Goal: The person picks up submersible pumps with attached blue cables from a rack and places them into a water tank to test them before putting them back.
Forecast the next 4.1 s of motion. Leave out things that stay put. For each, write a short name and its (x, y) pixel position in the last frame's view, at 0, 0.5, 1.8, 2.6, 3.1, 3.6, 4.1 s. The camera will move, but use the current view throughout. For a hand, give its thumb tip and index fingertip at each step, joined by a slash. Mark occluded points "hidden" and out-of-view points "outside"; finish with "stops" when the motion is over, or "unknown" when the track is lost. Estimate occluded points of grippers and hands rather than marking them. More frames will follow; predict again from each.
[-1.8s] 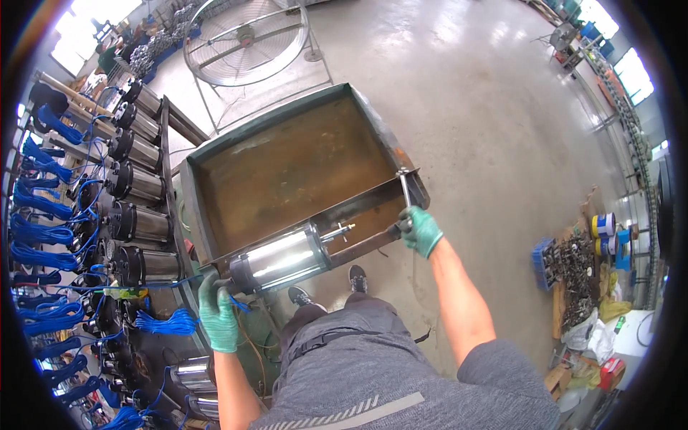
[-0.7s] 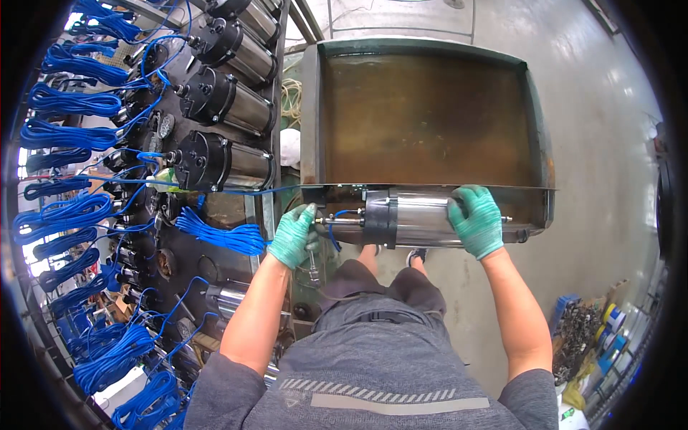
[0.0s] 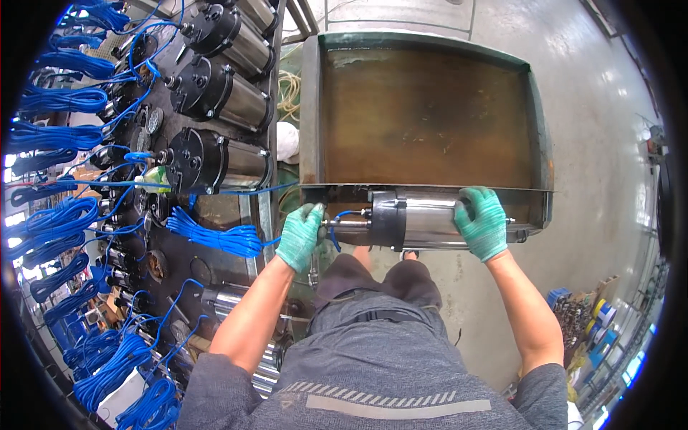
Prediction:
steel submersible pump with black caps: (424, 220) (418, 220) (425, 219) (425, 219) (425, 219) (443, 225) (452, 164)
thin metal hook: hidden hidden (519, 224) (539, 285) (512, 237) (536, 230) (556, 171)
metal valve stem fitting: (346, 223) (346, 223) (346, 223) (346, 223) (346, 223) (353, 217) (350, 154)
left hand: (321, 205)/(325, 216) (314, 205)/(319, 214) (311, 247)/(301, 240) (318, 251)/(311, 251) (342, 242)/(340, 248) (324, 232)/(328, 248) (334, 164)/(336, 189)
right hand: (461, 205)/(466, 194) (457, 206)/(464, 190) (527, 230)/(534, 224) (560, 282)/(556, 285) (527, 234)/(524, 246) (564, 198)/(557, 204) (594, 143)/(583, 148)

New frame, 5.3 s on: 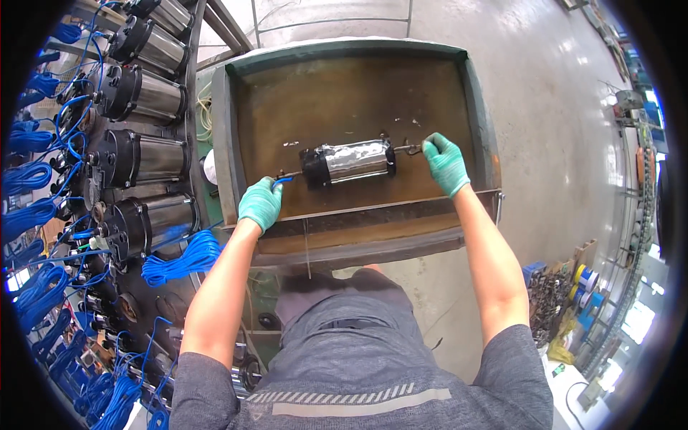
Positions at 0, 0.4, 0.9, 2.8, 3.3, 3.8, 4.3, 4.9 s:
left hand: (279, 182)/(273, 188) (271, 181)/(264, 187) (266, 180)/(258, 187) stops

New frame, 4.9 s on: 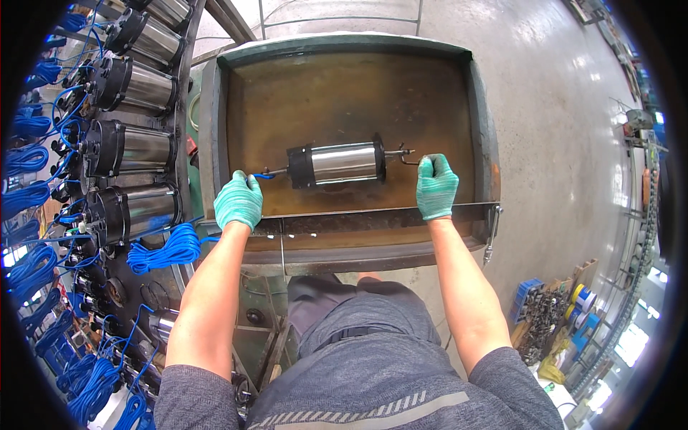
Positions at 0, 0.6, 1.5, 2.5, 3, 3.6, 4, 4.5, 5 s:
steel submersible pump with black caps: (338, 163) (338, 163) (337, 164) (340, 164) (345, 163) (338, 153) (310, 194) (321, 236) (323, 235)
thin metal hook: (412, 163) (412, 163) (412, 163) (414, 162) (415, 161) (431, 145) (452, 213) (442, 267) (440, 273)
metal valve stem fitting: (275, 172) (276, 172) (275, 172) (277, 172) (283, 171) (262, 162) (217, 206) (236, 246) (238, 243)
left hand: (251, 175)/(243, 182) (252, 176)/(244, 182) (251, 176)/(244, 182) (258, 176)/(247, 183) (260, 175)/(255, 183) (227, 173)/(233, 185) (146, 242)/(160, 250) (186, 282)/(191, 290) (203, 295)/(211, 302)
right hand: (426, 157)/(425, 163) (426, 156)/(425, 162) (427, 156)/(426, 162) (431, 155)/(430, 162) (433, 156)/(433, 160) (464, 107)/(453, 103) (536, 170)/(509, 156) (507, 236)/(489, 224) (479, 256)/(467, 251)

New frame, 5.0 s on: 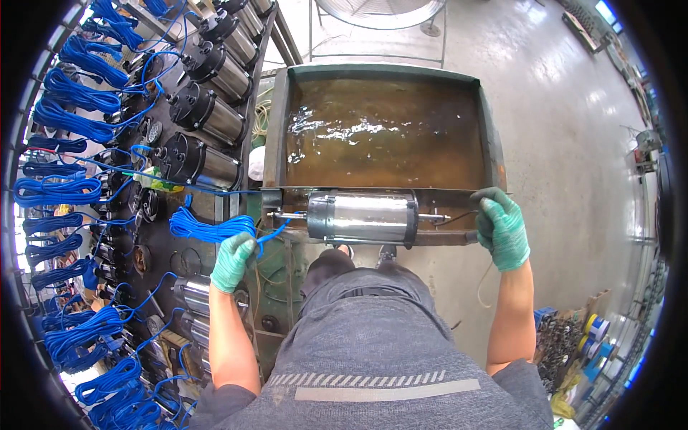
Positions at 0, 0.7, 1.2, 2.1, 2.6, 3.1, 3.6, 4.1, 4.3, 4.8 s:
thin metal hook: (459, 217) (460, 267) (469, 234) hidden hidden hidden hidden hidden hidden hidden
left hand: (254, 240)/(256, 253) (265, 241)/(255, 227) (235, 234)/(220, 228) (284, 214)/(287, 212) (289, 214)/(286, 207) (287, 207)/(292, 218) (287, 209)/(292, 215) (284, 224)/(287, 213) (290, 208)/(294, 219) (288, 205)/(295, 213)
right hand: (487, 200)/(477, 197) (468, 269)/(466, 263) (467, 241)/(471, 242) (431, 223)/(437, 229) (430, 225)/(435, 223) (430, 224)/(432, 211) (431, 232)/(438, 227) (430, 224)/(440, 237) (434, 212)/(435, 236) (438, 215)/(437, 221)

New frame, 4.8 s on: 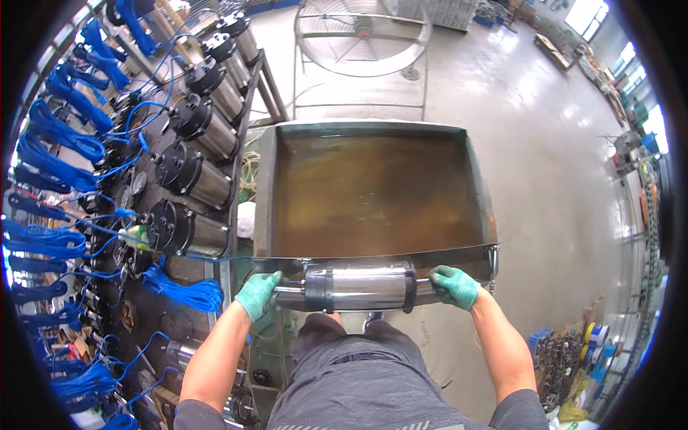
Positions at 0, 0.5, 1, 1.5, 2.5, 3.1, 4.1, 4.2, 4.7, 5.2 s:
steel submersible pump with black caps: (360, 287) (360, 289) (362, 286) (357, 284) (357, 284) (379, 281) (348, 290) (322, 299) (197, 319) (202, 317)
metal valve stem fitting: (288, 289) (290, 293) (258, 271) hidden hidden hidden hidden hidden hidden hidden
left hand: (281, 272)/(288, 280) (280, 277)/(283, 288) (247, 266)/(246, 262) (302, 298)/(296, 282) (309, 301)/(295, 285) (210, 280)/(201, 296) unknown
right hand: (432, 274)/(431, 279) (440, 278)/(431, 279) (437, 283)/(431, 273) (430, 273)/(421, 269) (491, 271)/(499, 268) (427, 286)/(428, 271) (402, 276)/(391, 272) (383, 281)/(375, 276) (232, 301)/(238, 312) (232, 300)/(242, 305)

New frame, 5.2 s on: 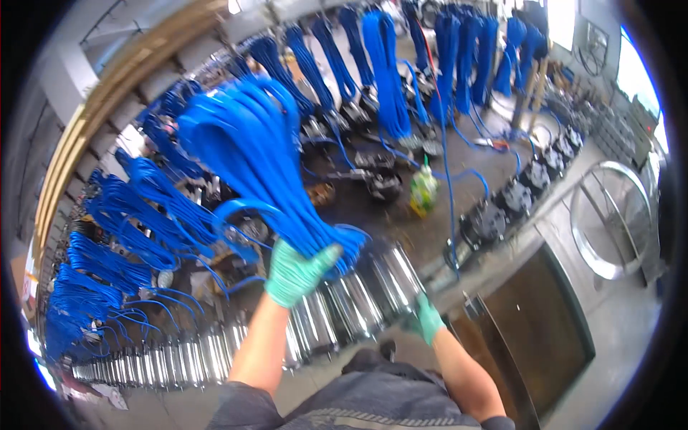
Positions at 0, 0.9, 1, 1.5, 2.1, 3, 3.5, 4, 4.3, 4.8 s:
coiled blue cable bundle: (269, 177) (266, 149) (268, 153) (297, 120) stops
green dish soap bottle: (424, 190) (424, 190) (424, 190) (424, 190) (414, 193) (357, 189) (355, 183) (357, 178) stops
left hand: (339, 247)/(330, 228) (298, 171)/(291, 162) (287, 179)/(278, 176) (401, 227)/(403, 220) (410, 178)/(398, 170) (352, 171)/(345, 168) (348, 168)/(341, 164) (440, 216)/(443, 210) (437, 122)/(442, 121) outside/(457, 5)
right hand: (420, 293)/(411, 301) (474, 336)/(458, 343) (477, 347)/(461, 354) (487, 396)/(476, 397) (472, 426)/(462, 427) (487, 415)/(478, 418) (479, 419)/(471, 420) (483, 417)/(476, 417) (481, 416)/(473, 417) (486, 402)/(480, 402)

